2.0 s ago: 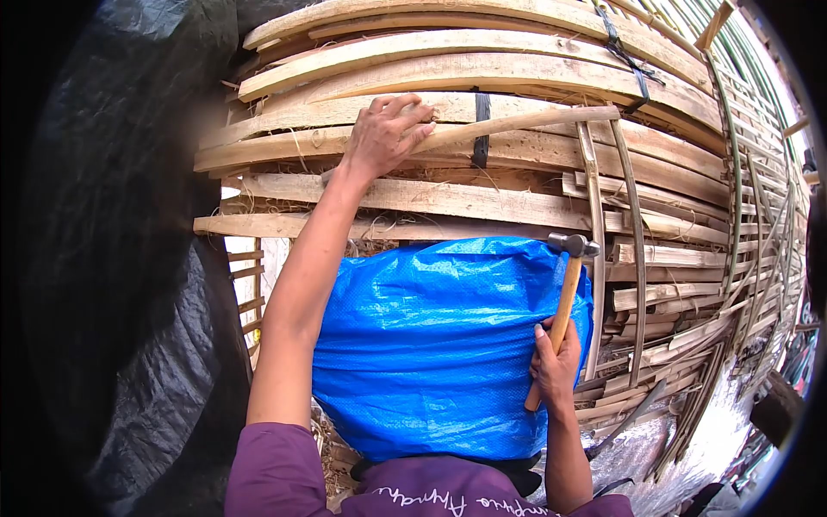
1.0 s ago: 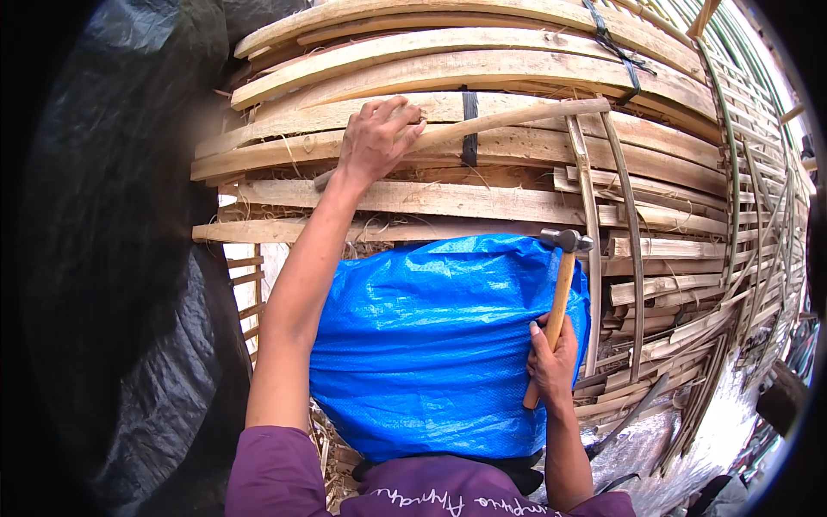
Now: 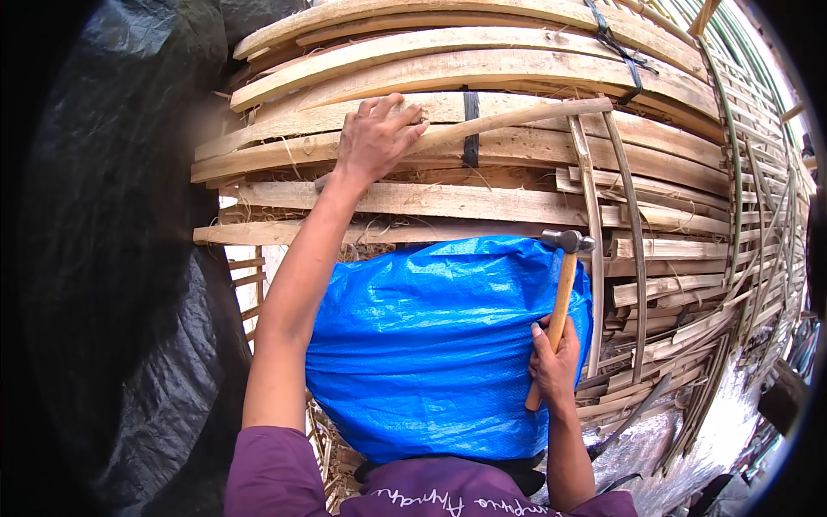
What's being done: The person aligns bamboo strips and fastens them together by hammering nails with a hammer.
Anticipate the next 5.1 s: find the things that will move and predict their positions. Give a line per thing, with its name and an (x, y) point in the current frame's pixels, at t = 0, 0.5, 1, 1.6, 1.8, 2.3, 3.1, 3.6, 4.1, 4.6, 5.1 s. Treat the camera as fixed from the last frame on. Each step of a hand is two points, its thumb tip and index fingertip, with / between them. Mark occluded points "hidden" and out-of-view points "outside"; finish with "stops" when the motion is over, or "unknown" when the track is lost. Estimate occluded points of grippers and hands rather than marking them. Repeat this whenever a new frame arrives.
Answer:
ball-peen hammer with wooden handle: (560, 308) (535, 229) (457, 132) (517, 179) (516, 174) (456, 122) (453, 124) (456, 126) (457, 116) (451, 123) (453, 120)
left hand: (423, 131)/(415, 109) (435, 133)/(416, 111) (436, 132)/(416, 110) (443, 131)/(415, 106) stops
right hand: (533, 327)/(541, 325) (520, 269)/(527, 256) (467, 174)/(478, 169) (503, 207)/(510, 194) (502, 202)/(509, 188) (460, 152)/(468, 142) (463, 156)/(473, 151) (466, 158)/(477, 155) (466, 150)/(475, 143) (464, 158)/(472, 150) (466, 158)/(471, 146)

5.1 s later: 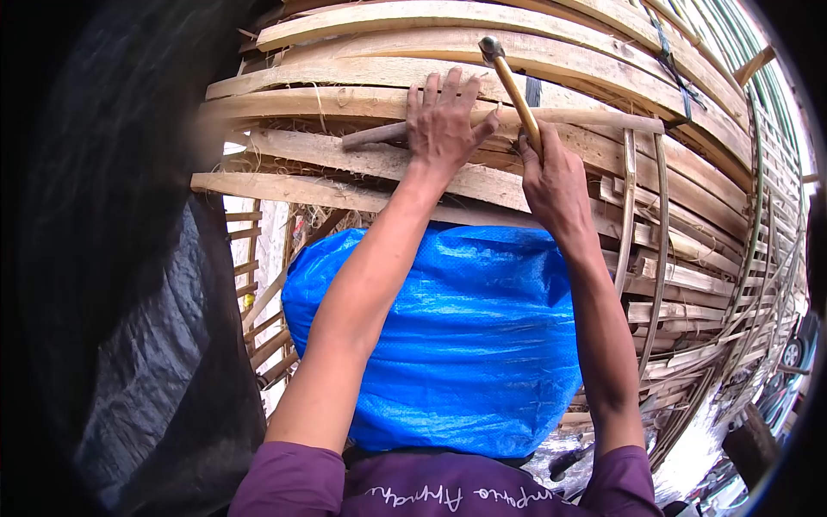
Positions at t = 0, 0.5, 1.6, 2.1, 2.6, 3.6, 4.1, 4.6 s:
ball-peen hammer with wooden handle: (519, 103) (520, 107) (522, 116) (529, 118) (543, 113) (558, 140) (619, 337) (646, 343)
left hand: (503, 115)/(474, 79) (502, 114)/(473, 77) (500, 113)/(473, 77) (503, 116)/(475, 79) (502, 115)/(473, 77) (500, 114)/(464, 74) (482, 86)/(473, 58) (482, 78)/(483, 65)
right hand: (526, 145)/(532, 135) (525, 144)/(532, 129) (525, 144)/(533, 139) (525, 147)/(531, 136) (533, 143)/(538, 135) (540, 173)/(547, 160) (564, 353)/(573, 335) (556, 357)/(562, 338)

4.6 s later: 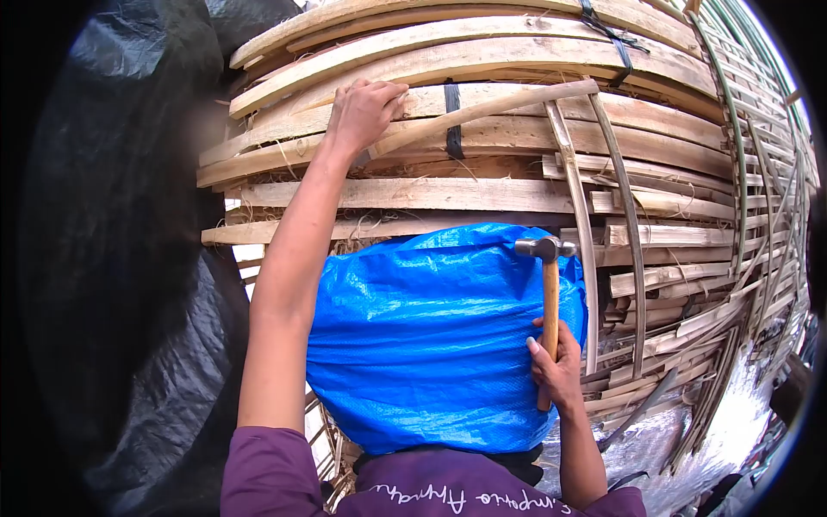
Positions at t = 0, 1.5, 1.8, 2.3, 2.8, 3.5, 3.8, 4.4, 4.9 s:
ball-peen hammer with wooden handle: (550, 310) (550, 319) (509, 389) (494, 407) stops
small metal nail: hidden (475, 359) (442, 390) (458, 407) (472, 422) (481, 428) (475, 426) (482, 415) (477, 386)
left hand: (403, 101)/(403, 88) (470, 361)/(472, 353) (438, 399)/(441, 388) (462, 422)/(463, 409) (476, 429)/(478, 417) (481, 431)/(471, 421) (477, 429)/(466, 415) (478, 425)/(474, 412) (475, 391)/(468, 385)
right hand: (526, 344)/(534, 324) (528, 348)/(533, 337) (499, 425)/(502, 413) (496, 431)/(505, 407) (479, 436)/(480, 428) (479, 431)/(486, 426) (474, 430)/(483, 432) (507, 411)/(512, 403) (588, 363)/(614, 341)

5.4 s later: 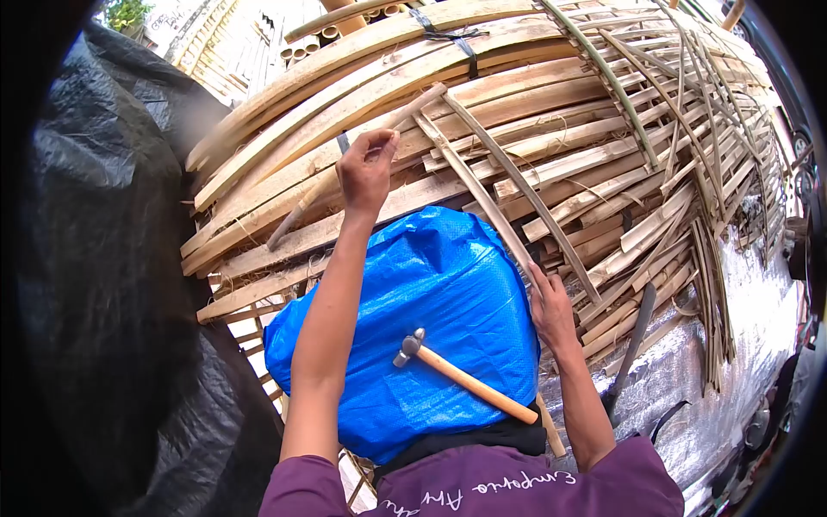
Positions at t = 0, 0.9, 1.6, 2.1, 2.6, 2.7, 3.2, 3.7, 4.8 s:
pale split bamboo strip: (486, 200) (482, 197) (484, 195) (495, 214) (496, 211) (495, 209) (494, 211) (498, 215) (493, 210)
small metal nail: (397, 133) (412, 102) (411, 101) (410, 101) (404, 96) stops
left hand: (396, 139)/(390, 134) (410, 106)/(406, 102) unknown
right hand: (533, 291)/(532, 262) (542, 290)/(537, 262) (548, 286)/(542, 258) (559, 319)/(571, 298) (561, 322)/(565, 314) (567, 317)/(566, 314) (572, 309)/(565, 317) (568, 316)/(563, 306) (578, 315)/(568, 316)

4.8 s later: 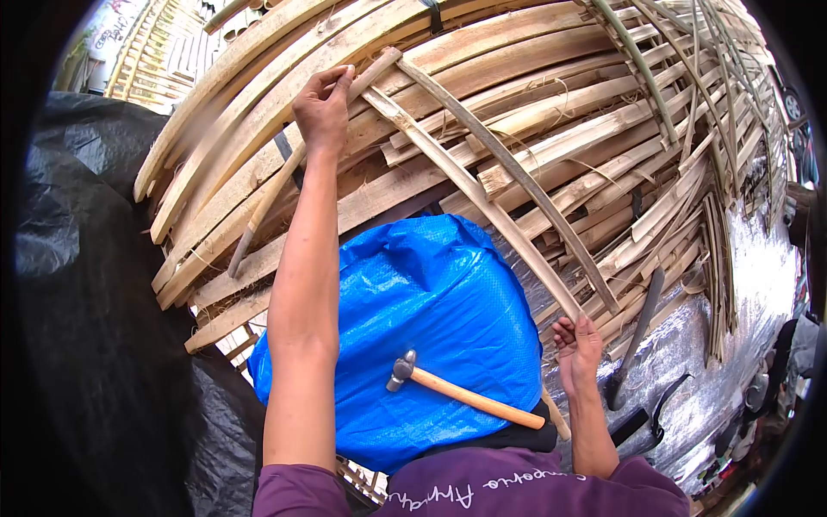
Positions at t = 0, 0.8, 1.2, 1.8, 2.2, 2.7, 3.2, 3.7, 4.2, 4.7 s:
ball-peen hammer with wooden handle: (463, 396) (463, 396) (463, 396) (463, 396) (463, 396) (461, 393) (471, 383) (522, 243) (464, 118) (427, 79)
left hand: (350, 71)/(346, 68) (351, 69)/(347, 65) (348, 76)/(344, 72) (353, 77)/(349, 72) (354, 82)/(352, 76) (358, 81)/(355, 75) (356, 81)/(353, 73) (361, 79)/(333, 59) (362, 80)/(335, 71) (361, 82)/(327, 68)
right hand: (584, 317)/(573, 317) (583, 317)/(573, 317) (582, 314)/(572, 314) (583, 312)/(571, 312) (577, 323)/(566, 317) (475, 410)/(473, 389) (485, 400)/(482, 378) (505, 294)/(507, 267) (455, 138)/(453, 132) (443, 107)/(431, 70)

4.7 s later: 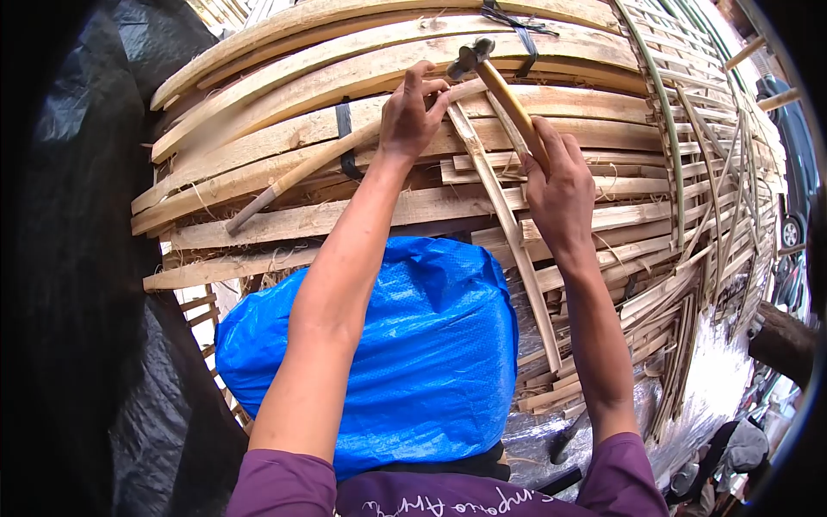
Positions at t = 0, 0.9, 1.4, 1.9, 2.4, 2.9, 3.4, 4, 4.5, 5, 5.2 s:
ball-peen hammer with wooden handle: (522, 123) (515, 105) (503, 122) (518, 118) (540, 137) (538, 138) (524, 135) (521, 139) (509, 133) (506, 129) (503, 125)
left hand: (450, 93)/(428, 66) (451, 93)/(423, 65) (451, 93)/(424, 67) (452, 93)/(425, 67) (451, 90)/(446, 85) (450, 89)/(447, 82) (451, 90)/(447, 81) (452, 92)/(446, 89) stops
right hand: (529, 154)/(535, 119) (523, 150)/(525, 107) (518, 153)/(519, 111) (529, 156)/(529, 113) (541, 170)/(551, 129) (539, 167)/(549, 127) (529, 166)/(536, 128) (524, 168)/(532, 131) (514, 164)/(520, 128) (513, 162)/(516, 125) (499, 144)/(507, 123)

